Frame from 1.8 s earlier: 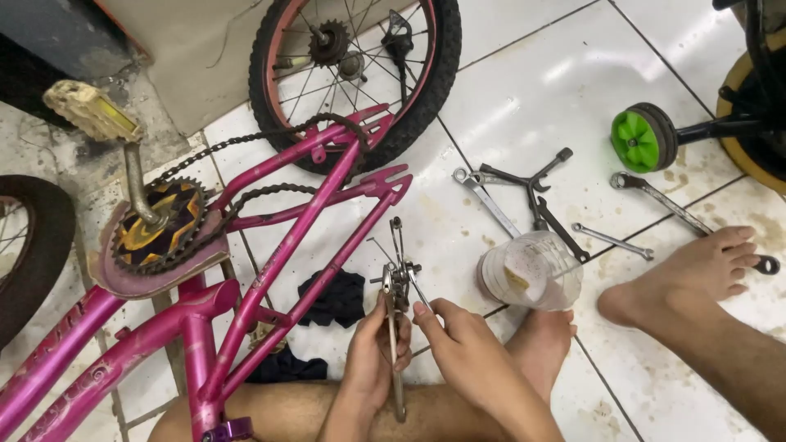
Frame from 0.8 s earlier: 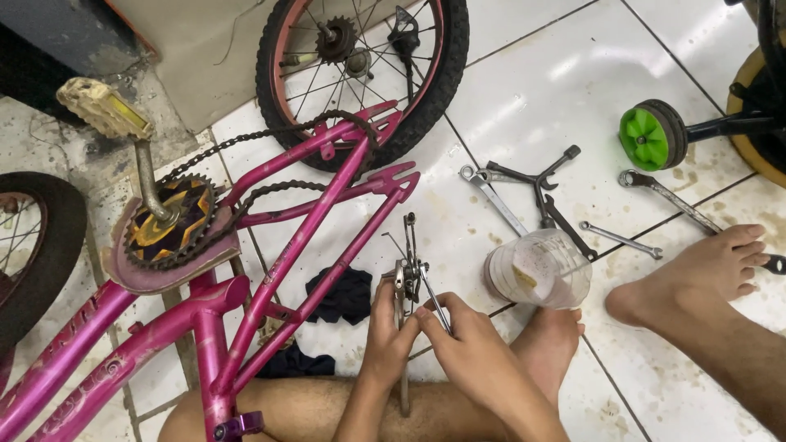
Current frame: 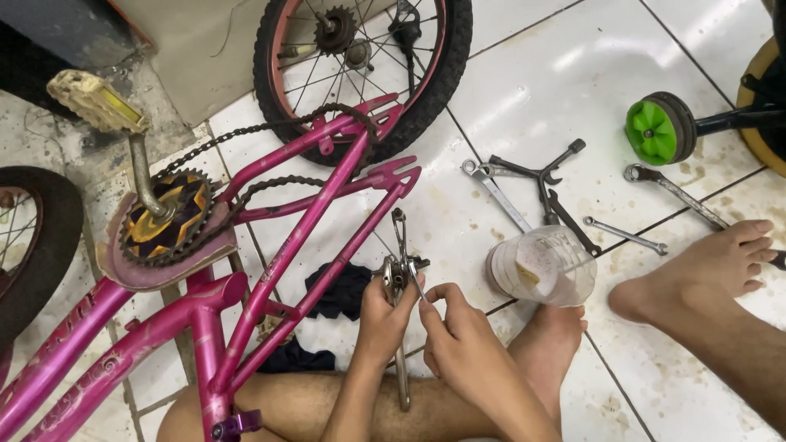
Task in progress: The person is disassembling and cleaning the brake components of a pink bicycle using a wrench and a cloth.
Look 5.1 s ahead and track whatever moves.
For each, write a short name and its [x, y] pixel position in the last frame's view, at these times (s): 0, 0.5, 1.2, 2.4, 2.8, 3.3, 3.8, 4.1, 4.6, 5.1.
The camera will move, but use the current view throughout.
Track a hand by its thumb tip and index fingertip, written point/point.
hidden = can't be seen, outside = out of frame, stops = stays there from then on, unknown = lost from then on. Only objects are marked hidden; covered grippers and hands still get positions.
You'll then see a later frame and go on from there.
locking pliers: [397, 327] [400, 331] [398, 332] [403, 334] [404, 335] [403, 335] [405, 337] [398, 339] stops
small silver wrench: [421, 295] [425, 296] [426, 296] [437, 312] [436, 309] [435, 294] [432, 291] [432, 304] [426, 309] [427, 312]
right hand: [425, 304]/[420, 312] [429, 312]/[420, 331] [430, 311]/[425, 327] [423, 345]/[427, 338] [425, 336]/[431, 327] [441, 305]/[432, 302] [440, 288]/[432, 296] [436, 318]/[427, 299] [426, 337]/[429, 303] [424, 334]/[414, 317]

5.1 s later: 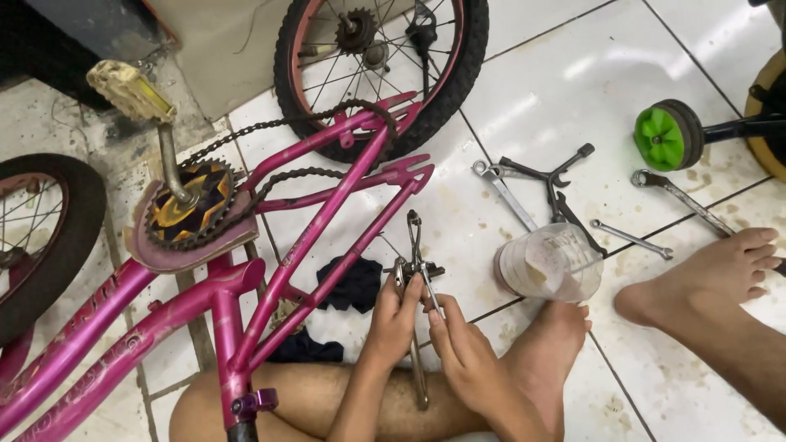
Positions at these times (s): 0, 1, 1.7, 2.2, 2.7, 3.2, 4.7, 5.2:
metal brake caliper: [416, 255] [421, 259] [428, 262] [431, 262] [418, 261] stops
small silver wrench: [436, 301] [451, 294] [456, 288] [455, 272] [441, 263] [430, 263] [435, 238] [434, 238]
left hand: [418, 279]/[426, 290] [425, 285]/[428, 300] [438, 303]/[438, 307] [437, 301]/[434, 308] [422, 293]/[427, 301] [420, 285]/[426, 297] stops
right hand: [433, 321]/[424, 306] [433, 304]/[440, 318] [439, 291]/[426, 278] [450, 273]/[437, 263] [443, 266]/[437, 261] [431, 253]/[425, 260] [433, 224]/[435, 206] [433, 224]/[434, 205]

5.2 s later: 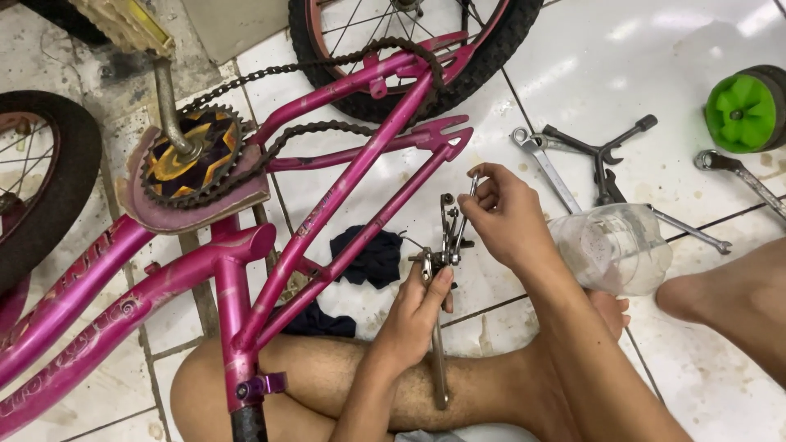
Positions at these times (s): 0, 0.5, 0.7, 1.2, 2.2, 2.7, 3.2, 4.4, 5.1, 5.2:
metal brake caliper: [448, 237] [442, 236] [445, 237] [438, 240] [424, 230] [437, 233] stops
locking pliers: [434, 325] [426, 325] [428, 328] [423, 331] [418, 320] [429, 322] stops
small silver wrench: [465, 216] [462, 224] [464, 228] [457, 230] [456, 271] [463, 296] [477, 296] [475, 273] [493, 260] [490, 260]
left hand: [444, 272]/[456, 278] [438, 262]/[447, 283] [439, 264]/[448, 285] [433, 268]/[441, 284] [426, 260]/[436, 262] [441, 267]/[446, 271] [449, 274]/[451, 270] [453, 270]/[454, 278] stops
right hand: [466, 200]/[468, 178] [466, 203]/[466, 186] [469, 204]/[456, 202] [481, 231]/[453, 199] [462, 290]/[460, 283] [469, 344]/[484, 329] [477, 317]/[482, 301] [481, 274]/[483, 279] [516, 246]/[503, 273] [514, 243]/[500, 277]

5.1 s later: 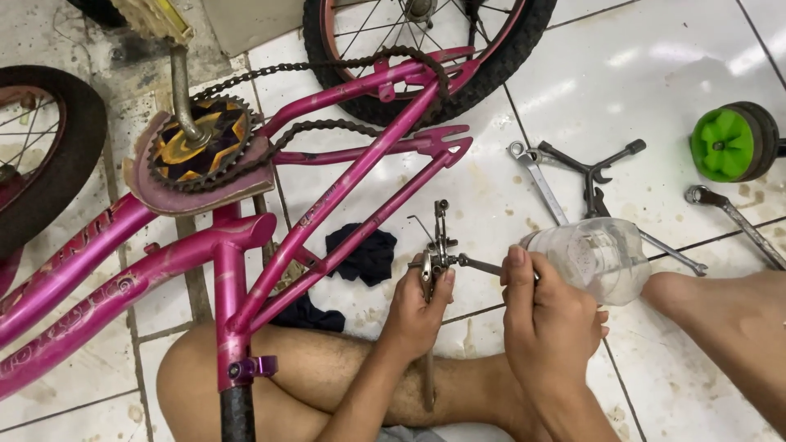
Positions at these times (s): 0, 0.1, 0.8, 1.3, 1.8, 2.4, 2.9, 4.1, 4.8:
small silver wrench: [494, 269] [492, 268] [472, 230] [468, 221] [459, 218] [460, 220] [476, 219] [461, 217] [460, 219]
right hand: [518, 257]/[502, 282] [516, 254]/[500, 285] [474, 199]/[466, 216] [477, 181]/[468, 204] [458, 181]/[455, 209] [453, 200]/[455, 224] [478, 177]/[469, 222] [467, 186]/[451, 211] [459, 186]/[452, 227]

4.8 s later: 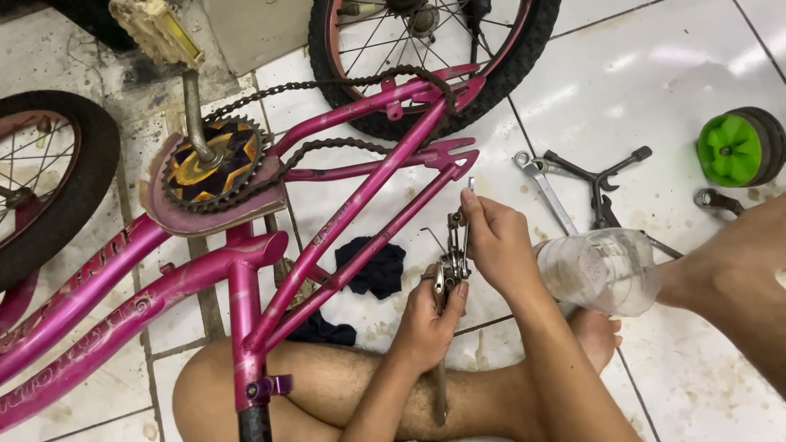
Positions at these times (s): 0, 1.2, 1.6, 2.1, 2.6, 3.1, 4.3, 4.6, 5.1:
metal brake caliper: [452, 254] [454, 257] [452, 260] [455, 264] [457, 267] [457, 261] [464, 252] [460, 249] [472, 252]
locking pliers: [440, 338] [443, 337] [441, 341] [443, 345] [442, 346] [442, 343] [438, 308] [434, 306] [445, 314]
small silver wrench: [468, 228] [470, 231] [470, 234] [473, 240] [473, 248] [473, 243] [478, 233] [477, 237] [485, 239]
left hand: [463, 288]/[465, 294] [467, 296]/[465, 299] [465, 299]/[463, 300] [468, 303]/[467, 306] [468, 303]/[467, 304] [468, 298]/[467, 300] [445, 306]/[438, 302] [441, 306]/[433, 288] [462, 317]/[444, 277]
right hand: [467, 196]/[461, 236] [462, 203]/[467, 231] [461, 205]/[468, 235] [467, 209]/[469, 240] [472, 218]/[460, 229] [470, 213]/[458, 225] [481, 212]/[479, 196] [478, 212]/[482, 198] [486, 220]/[482, 196]

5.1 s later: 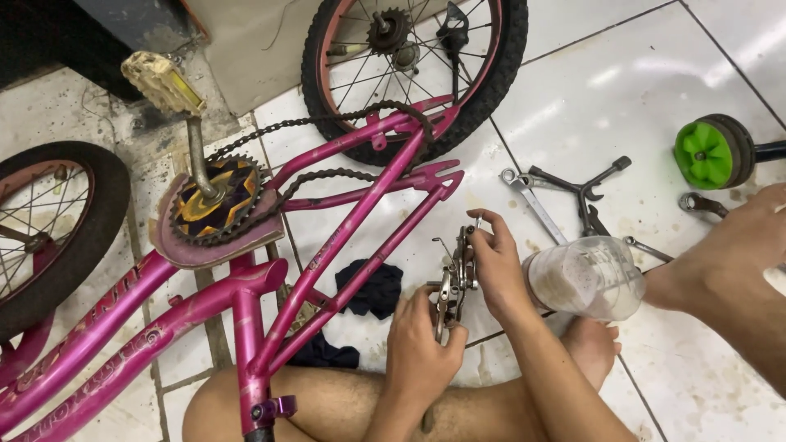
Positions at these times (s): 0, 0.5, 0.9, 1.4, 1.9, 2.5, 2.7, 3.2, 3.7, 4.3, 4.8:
metal brake caliper: [462, 265] [469, 262] [471, 262] [468, 263] [466, 264] [450, 263] [448, 263] [451, 272] [468, 289] [406, 279] [399, 273]
locking pliers: [440, 325] [447, 336] [448, 332] [457, 344] [453, 339] [440, 345] [439, 346] [435, 357] [444, 377] [395, 360] [397, 351]
small silver wrench: [474, 252] [481, 251] [484, 250] [480, 253] [481, 252] [467, 251] [463, 251] [466, 262] [486, 287] [420, 262] [451, 235]
left hand: [456, 328]/[437, 291] [434, 301]/[468, 298] [450, 304]/[464, 294] [453, 305]/[468, 297] [417, 284]/[462, 292] [465, 302]/[464, 293] [459, 301]/[455, 287] [461, 312]/[455, 293] [487, 348]/[477, 339] [426, 322]/[424, 301] [421, 311]/[418, 297]
right hand: [473, 234]/[468, 212] [477, 230]/[468, 211] [477, 224]/[467, 207] [478, 236]/[467, 212] [479, 230]/[469, 209] [466, 225]/[453, 208] [464, 225]/[452, 205] [470, 243]/[458, 229] [483, 269]/[485, 227] [429, 297]/[424, 280] [413, 285]/[410, 273]

